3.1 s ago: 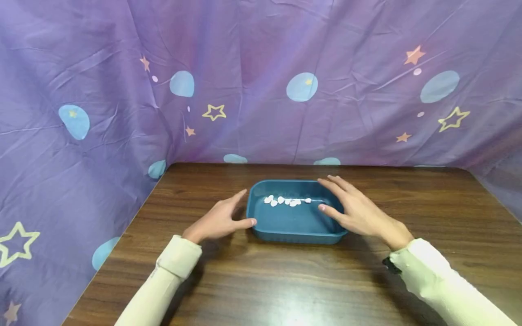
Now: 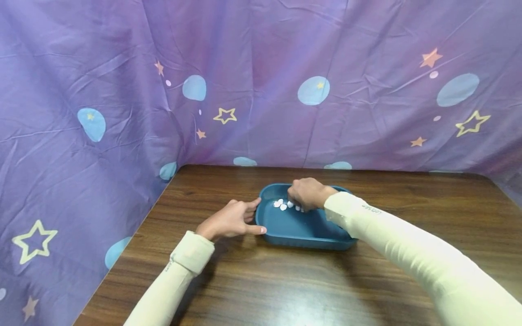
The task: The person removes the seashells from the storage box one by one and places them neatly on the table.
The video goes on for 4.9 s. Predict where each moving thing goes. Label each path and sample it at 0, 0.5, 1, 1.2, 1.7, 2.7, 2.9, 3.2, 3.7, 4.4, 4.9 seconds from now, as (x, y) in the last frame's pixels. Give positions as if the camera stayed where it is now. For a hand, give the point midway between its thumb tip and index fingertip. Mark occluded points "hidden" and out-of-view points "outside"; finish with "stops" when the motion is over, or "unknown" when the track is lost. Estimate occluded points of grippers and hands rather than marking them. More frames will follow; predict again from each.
small white seashell: (298, 208) (298, 210) (299, 213) (299, 215) (294, 221) (281, 250) (279, 257) (277, 265) (274, 267) stops
right hand: (310, 205) (309, 208) (304, 212) (304, 214) (300, 219) (287, 246) (286, 251) (286, 259) (284, 259) (280, 259) (282, 252)

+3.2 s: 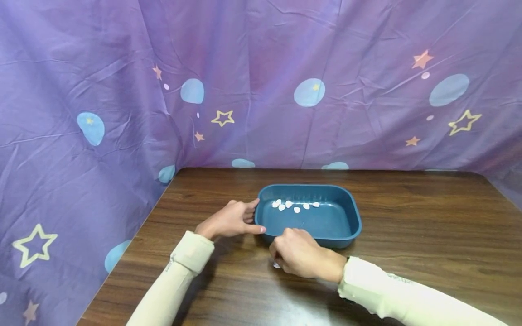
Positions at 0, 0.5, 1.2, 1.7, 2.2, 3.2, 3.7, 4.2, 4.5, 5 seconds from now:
right hand: (285, 258) (283, 259) (279, 258) (281, 251) (282, 241) (295, 210) stops

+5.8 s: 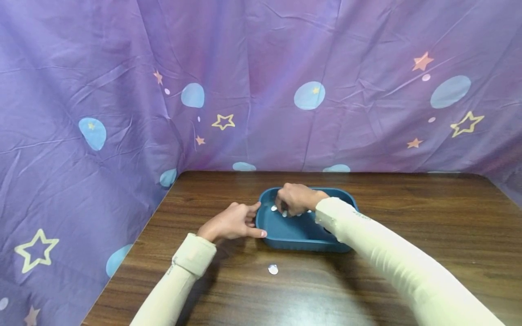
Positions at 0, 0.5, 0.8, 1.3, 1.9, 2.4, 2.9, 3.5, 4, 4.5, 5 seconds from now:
small white seashell: hidden (286, 211) (287, 211) (291, 213) (292, 217) (293, 223) (296, 231) (297, 245) (295, 258) (293, 267) (291, 272)
right hand: (293, 212) (293, 211) (295, 211) (298, 215) (298, 219) (299, 225) (302, 232) (304, 246) (301, 258) (301, 269) (301, 271)

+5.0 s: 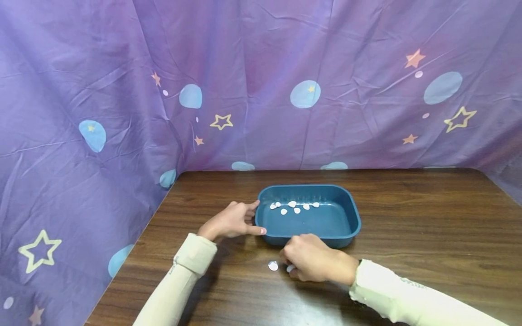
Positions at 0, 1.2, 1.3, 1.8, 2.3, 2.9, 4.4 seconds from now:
right hand: (300, 266) (296, 264) (296, 264) (295, 264) (293, 263) (296, 238) (299, 199)

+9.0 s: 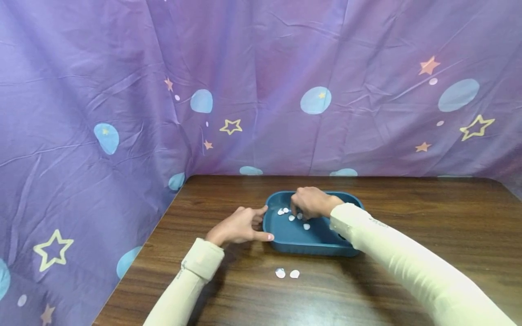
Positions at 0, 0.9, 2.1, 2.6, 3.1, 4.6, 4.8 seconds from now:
small white seashell: (299, 216) (301, 217) (300, 214) (307, 218) (318, 230) (312, 266) (311, 270)
right hand: (307, 216) (308, 216) (308, 215) (315, 218) (324, 231) (320, 266) (320, 268)

